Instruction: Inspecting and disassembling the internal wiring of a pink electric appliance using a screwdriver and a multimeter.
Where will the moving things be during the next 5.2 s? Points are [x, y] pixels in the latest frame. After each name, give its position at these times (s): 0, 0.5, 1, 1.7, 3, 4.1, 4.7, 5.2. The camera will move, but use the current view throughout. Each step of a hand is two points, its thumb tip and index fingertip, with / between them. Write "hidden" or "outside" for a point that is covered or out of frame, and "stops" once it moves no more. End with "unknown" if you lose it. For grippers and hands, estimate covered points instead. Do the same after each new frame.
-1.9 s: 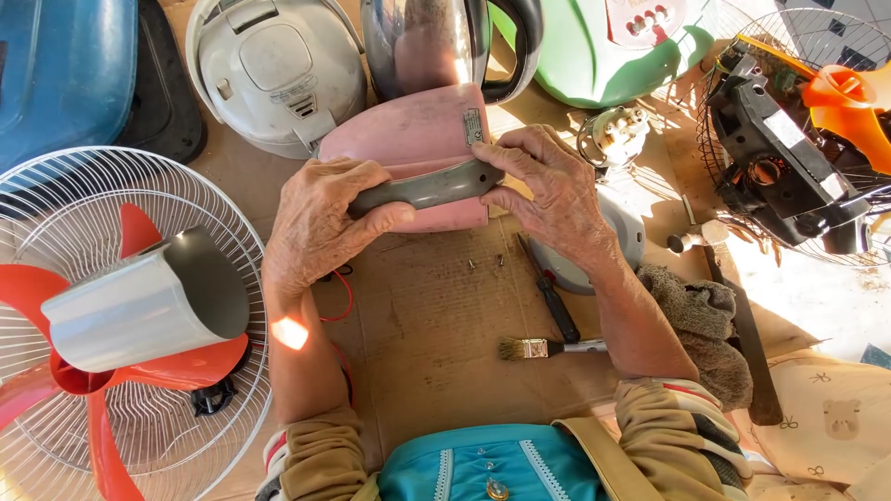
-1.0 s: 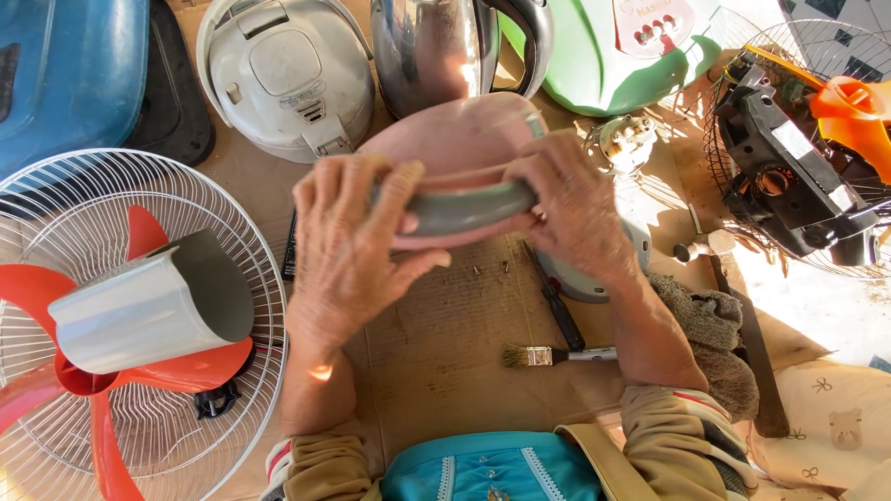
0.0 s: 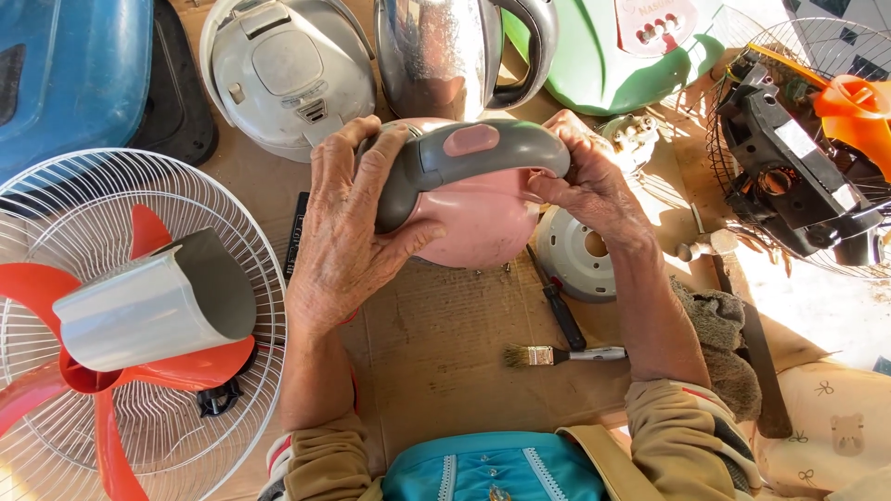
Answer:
pink electric kettle body: [466, 198] [450, 236] [431, 243] [422, 239] [471, 220] [482, 205] [464, 209] [464, 206]
gray kettle lid with handle cover: [452, 153] [451, 188] [452, 218] [450, 257] [495, 188] [504, 164] [493, 168] [489, 152]
clear-handled tester screwdriver: hidden hidden hidden hidden [601, 167] [596, 158] [596, 151] [600, 145]
left hand: [446, 227]/[406, 130] [449, 226]/[428, 157] [446, 227]/[441, 208] [432, 261]/[462, 235] [491, 276]/[455, 155] [499, 247]/[447, 134] [474, 281]/[385, 173] [471, 267]/[387, 164]
right hand: [526, 182]/[535, 159] [497, 212]/[505, 190] [492, 226]/[496, 208] [491, 251]/[487, 233] [558, 177]/[565, 120] [553, 150]/[544, 132] [552, 144]/[543, 125] [554, 142]/[558, 101]

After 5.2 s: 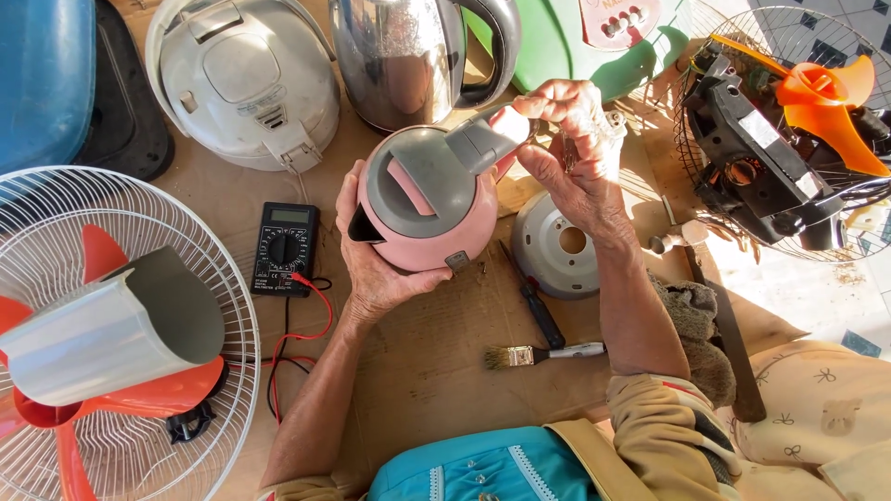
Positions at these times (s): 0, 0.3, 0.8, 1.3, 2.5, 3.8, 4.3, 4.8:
pink electric kettle body: [434, 216] [433, 216] [423, 206] [424, 213] [410, 224] [406, 245] [416, 226] [442, 216]
gray kettle lid with handle cover: [457, 160] [454, 161] [428, 137] [409, 120] [386, 149] [379, 172] [351, 144] [376, 128]
clear-handled tester screwdriver: [568, 150] [562, 151] [554, 152] [546, 153] hidden [621, 181] hidden hidden
left hand: [445, 277]/[352, 175] [446, 274]/[352, 176] [430, 265]/[329, 167] [383, 272]/[331, 187] [340, 171]/[310, 148] [309, 209]/[323, 163] [332, 227]/[313, 183] [321, 217]/[335, 158]
right hand: [523, 148]/[524, 106] [501, 162]/[494, 119] [515, 148]/[537, 80] [512, 160]/[519, 106] [515, 178]/[510, 135] [429, 226]/[445, 144] [426, 140]/[419, 113] [457, 104]/[473, 87]

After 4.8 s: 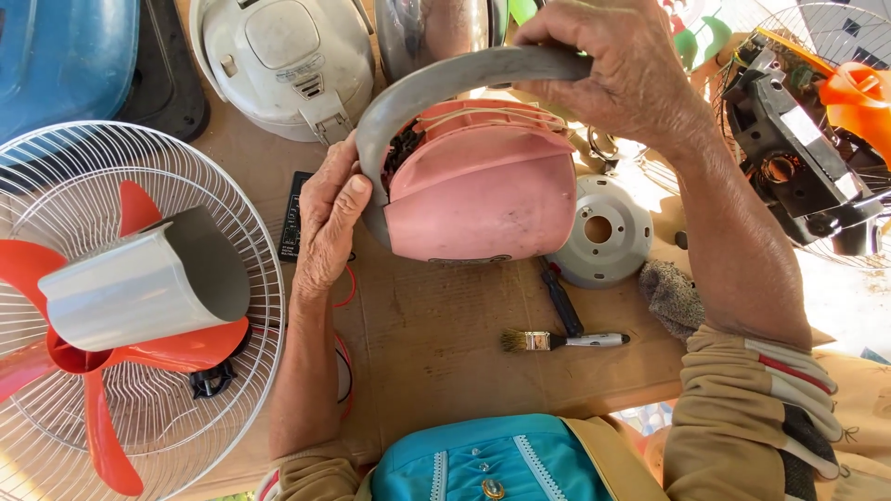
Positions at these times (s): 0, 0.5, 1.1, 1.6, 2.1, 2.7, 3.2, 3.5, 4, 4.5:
pink electric kettle body: [476, 188] [508, 180] [497, 200] [507, 200] [517, 209] [499, 223] [513, 224] [538, 219] [536, 216] [523, 215]
gray kettle lid with handle cover: [418, 95] [459, 105] [464, 149] [492, 131] [520, 123] [490, 152] [543, 149] [578, 134] [707, 46] [607, 104]
left hand: [360, 178]/[374, 124] [451, 255]/[405, 145] [472, 270]/[422, 152] [471, 249]/[404, 175] [507, 234]/[436, 154] [542, 245]/[464, 155] [554, 240]/[474, 144] [548, 240]/[502, 152] [536, 232]/[494, 149] [487, 245]/[451, 171]
right hand: [501, 74]/[518, 58] [581, 73]/[580, 71] [593, 83]/[576, 94] [596, 94]/[583, 91] [615, 120]/[609, 62] [490, 207]/[539, 143] [543, 156]/[551, 129] [541, 144]/[554, 108] [630, 165]/[609, 114] [597, 175]/[581, 112]

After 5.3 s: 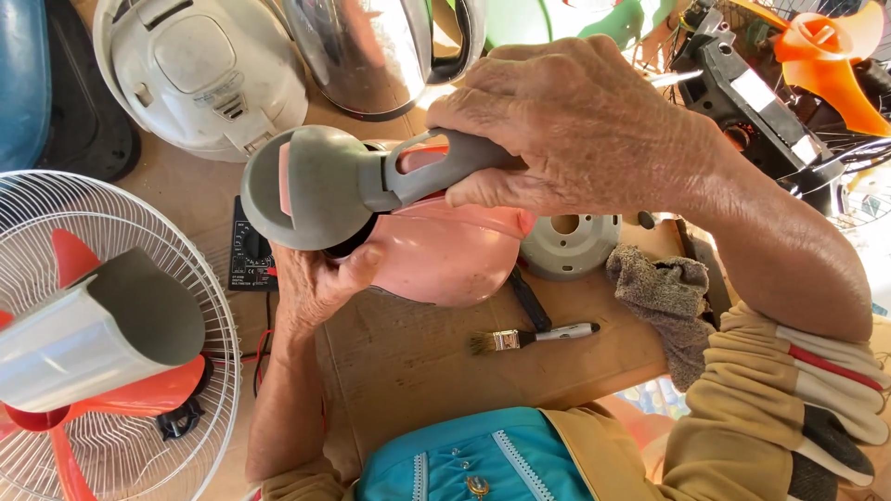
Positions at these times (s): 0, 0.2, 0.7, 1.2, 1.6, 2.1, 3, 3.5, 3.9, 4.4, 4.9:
pink electric kettle body: [432, 244] [428, 244] [429, 237] [384, 243] [349, 247] [367, 243] [385, 245] [386, 248] [378, 251] stops
gray kettle lid with handle cover: [362, 181] [354, 167] [394, 102] [502, 97] [491, 134] [464, 155] stops
clear-handled tester screwdriver: [668, 79] [658, 55] hidden hidden hidden hidden hidden [569, 230] [555, 233] [569, 257] [586, 259]
left hand: [374, 247]/[294, 145] [372, 243]/[301, 142] [365, 259]/[350, 192] [294, 299]/[290, 263] [251, 289]/[264, 221] [308, 269]/[295, 289] [392, 280]/[377, 228] [354, 269]/[389, 219] [363, 259]/[376, 214] [373, 253]/[366, 214] [371, 249]/[357, 207]
right hand: [451, 185]/[446, 121] [429, 173]/[453, 118] [455, 124]/[469, 74] [527, 91]/[537, 125] [519, 118]/[549, 147] [549, 148]/[546, 131] [460, 206]/[443, 186] [663, 227]/[726, 208] [561, 223]/[608, 198] [581, 252]/[651, 244] [601, 260]/[671, 250]

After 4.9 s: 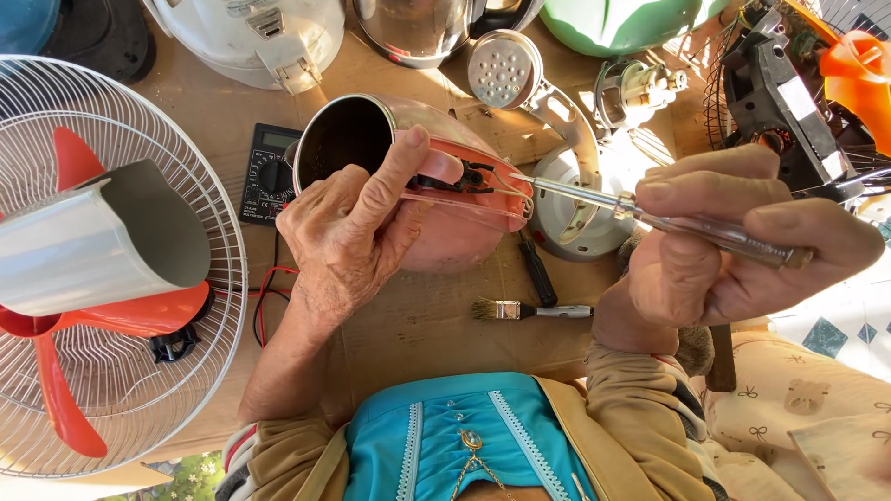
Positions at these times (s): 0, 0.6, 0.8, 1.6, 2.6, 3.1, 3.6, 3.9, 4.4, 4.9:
clear-handled tester screwdriver: [661, 218] [638, 201] [637, 202] [639, 203] [629, 209] [619, 206] [621, 183] [626, 177] [628, 171] [606, 144]
left hand: [414, 187]/[408, 139] [400, 170]/[401, 127] [411, 178]/[399, 128] [414, 183]/[396, 129] [408, 183]/[389, 128] [414, 185]/[395, 130] [417, 186]/[397, 129] [415, 183]/[397, 128] [414, 185]/[394, 125] [403, 151]/[380, 98]
right hand: [678, 221]/[760, 217] [654, 204]/[727, 194] [651, 205]/[726, 193] [658, 205]/[730, 197] [648, 216]/[722, 204] [617, 199]/[725, 184] [651, 186]/[727, 180] [658, 178]/[730, 171] [670, 178]/[734, 164] [643, 149]/[692, 137]

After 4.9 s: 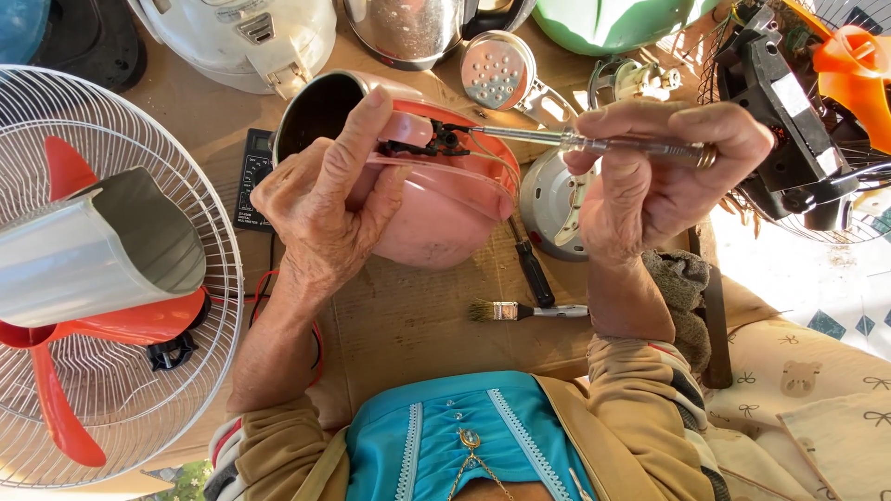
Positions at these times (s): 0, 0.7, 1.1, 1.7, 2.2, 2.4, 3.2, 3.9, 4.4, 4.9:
pink electric kettle body: [411, 174] [409, 141] [411, 142] [416, 143] [407, 132] [406, 136] [410, 146] [398, 131] [398, 137] [402, 143]
clear-handled tester screwdriver: [596, 143] [649, 144] [637, 136] [654, 146] [621, 106] [638, 119] [676, 306] [589, 302] [542, 300] [643, 135]
left hand: [394, 153]/[370, 101] [465, 139]/[471, 94] [507, 155]/[480, 91] [505, 163]/[492, 95] [469, 138]/[471, 83] [459, 139]/[474, 90] [475, 171]/[481, 112] [411, 108]/[411, 43] [411, 117]/[417, 48] [403, 120]/[426, 60]
right hand: [633, 148]/[681, 135] [699, 145]/[764, 126] [678, 134]/[729, 124] [702, 149]/[766, 142] [672, 104]/[712, 86] [683, 114]/[719, 103] [740, 342]/[775, 324] [479, 317]/[486, 312] [504, 304]/[518, 300] [683, 129]/[734, 135]

